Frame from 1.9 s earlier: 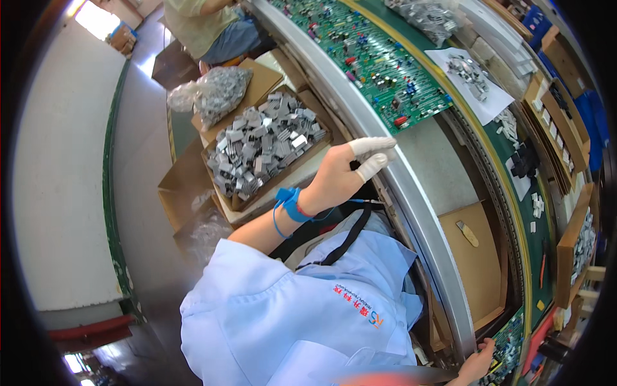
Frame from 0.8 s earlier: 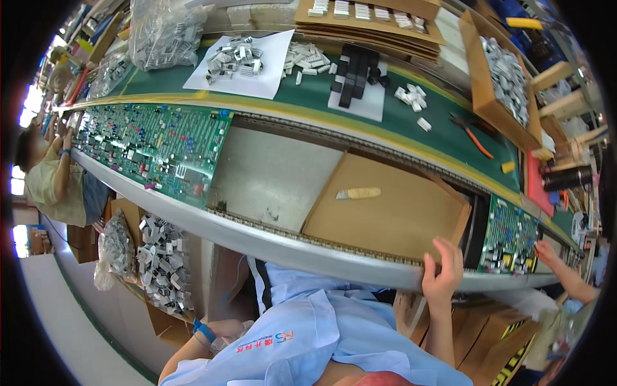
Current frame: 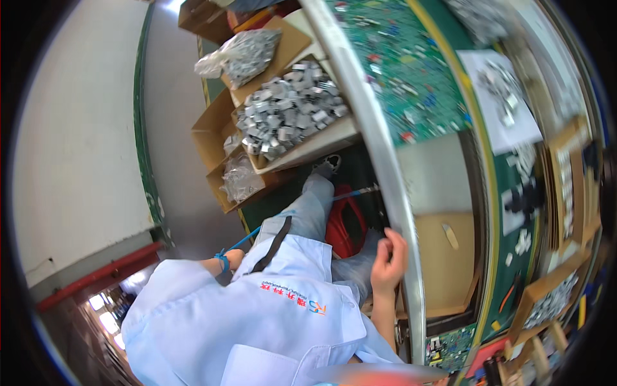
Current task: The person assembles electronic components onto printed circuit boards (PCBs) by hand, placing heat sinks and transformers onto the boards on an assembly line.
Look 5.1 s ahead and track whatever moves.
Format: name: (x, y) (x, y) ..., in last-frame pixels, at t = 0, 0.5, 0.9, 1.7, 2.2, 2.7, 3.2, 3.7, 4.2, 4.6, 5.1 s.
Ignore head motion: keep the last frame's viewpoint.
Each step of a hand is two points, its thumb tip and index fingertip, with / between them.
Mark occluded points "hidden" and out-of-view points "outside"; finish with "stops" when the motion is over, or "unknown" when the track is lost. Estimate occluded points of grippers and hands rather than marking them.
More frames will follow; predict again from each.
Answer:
cardboard box of aluminum heat sinks: (291, 111) (301, 119) (286, 129) (245, 164) (233, 186) (243, 186) (225, 164) hidden hidden hidden hidden
partly filled tray of yellow transformers: hidden hidden hidden hidden hidden hidden hidden outside outside outside (342, 367)
left hand: (244, 265)/(241, 262) (239, 136)/(246, 137) (240, 129)/(257, 130) (221, 207)/(233, 200) (232, 234)/(240, 229) (245, 235)/(253, 228) (191, 178)/(190, 174) (334, 385)/(372, 384) outside outside/(392, 379) outside/(382, 377)
right hand: (384, 241)/(391, 229) (374, 122)/(382, 114) (355, 175)/(360, 162) (297, 154)/(301, 135) (252, 157)/(250, 154) (257, 160)/(253, 150) (293, 167)/(293, 150) outside outside outside outside/(299, 384)

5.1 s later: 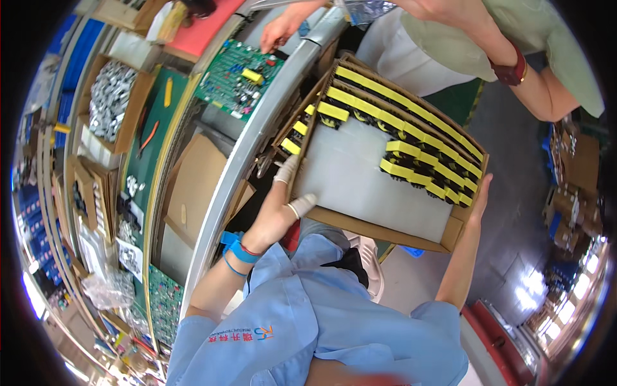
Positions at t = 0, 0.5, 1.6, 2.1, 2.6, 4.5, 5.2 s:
partly filled tray of yellow transformers: (386, 154) (375, 176) (190, 187) (181, 191) stops
full tray of yellow transformers: (297, 132) (297, 132) (297, 132) (297, 132) (344, 176) (229, 336) (228, 311)
left hand: (315, 199)/(294, 158) (289, 239)/(276, 187) (134, 194)/(135, 188) (229, 218)/(226, 195) (311, 177)/(307, 167) (240, 347)/(238, 340) (231, 331)/(227, 331)
right hand: (487, 175)/(471, 168) (473, 185)/(468, 165) (234, 196)/(256, 160) (476, 152)/(477, 147) (442, 200)/(424, 195) (258, 319)/(249, 305) (268, 308)/(274, 298)

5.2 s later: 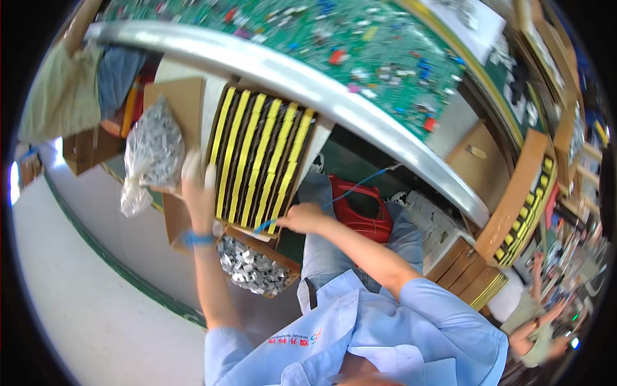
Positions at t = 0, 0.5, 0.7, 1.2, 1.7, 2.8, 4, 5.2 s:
full tray of yellow transformers: (260, 159) (349, 189) (349, 189) (349, 189) (349, 189) (349, 189) hidden hidden
full tray of yellow transformers: (458, 310) (458, 310) (463, 281) (445, 270) (445, 276) (432, 158) (252, 169) (426, 222)
full tray of yellow transformers: hidden hidden hidden (466, 303) (466, 303) hidden hidden (446, 268)
left hand: (209, 171)/(198, 156) (478, 300)/(483, 272) (472, 297)/(464, 275) (467, 273)/(459, 257) (468, 276)/(458, 258) outside/(209, 286) (216, 146)/(211, 135) (449, 273)/(436, 265)
right hand: (276, 222)/(293, 225) (450, 287)/(447, 283) (472, 316)/(472, 315) (441, 314)/(434, 311) (450, 308)/(441, 299) (548, 176)/(512, 139) (291, 203)/(286, 194) (459, 292)/(453, 293)

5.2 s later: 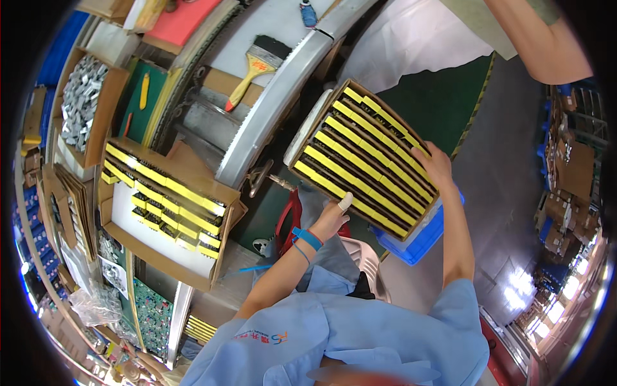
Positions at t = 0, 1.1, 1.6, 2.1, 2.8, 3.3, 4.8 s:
full tray of yellow transformers: (368, 159) (399, 179) (374, 180) (374, 184) (164, 333) (219, 360) (212, 353)
full tray of yellow transformers: hidden (325, 147) (325, 147) (325, 147) (325, 147) hidden (428, 145)
left hand: (348, 194)/(347, 190) (380, 217)/(351, 184) (343, 215)/(324, 196) (340, 225)/(316, 193) outside outside (421, 251)/(391, 221)
right hand: (413, 149)/(422, 144) (435, 180)/(420, 177) (425, 178)/(412, 177) (419, 197)/(411, 184) outside/(183, 353) outside/(193, 375) (481, 151)/(486, 142)

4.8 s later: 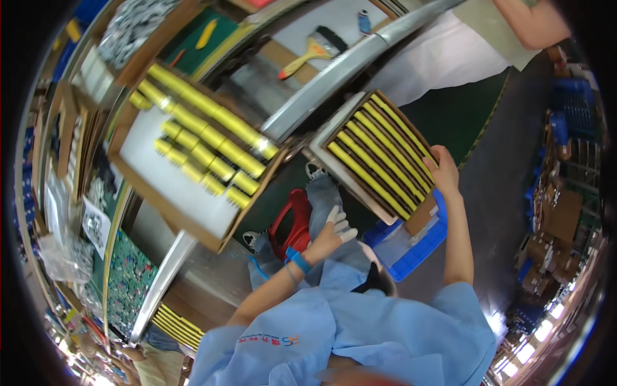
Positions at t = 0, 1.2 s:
full tray of yellow transformers: (383, 156) (340, 172)
left hand: (350, 232)/(333, 208) (312, 179)/(296, 165)
right hand: (418, 160)/(426, 154) (372, 161)/(367, 159)

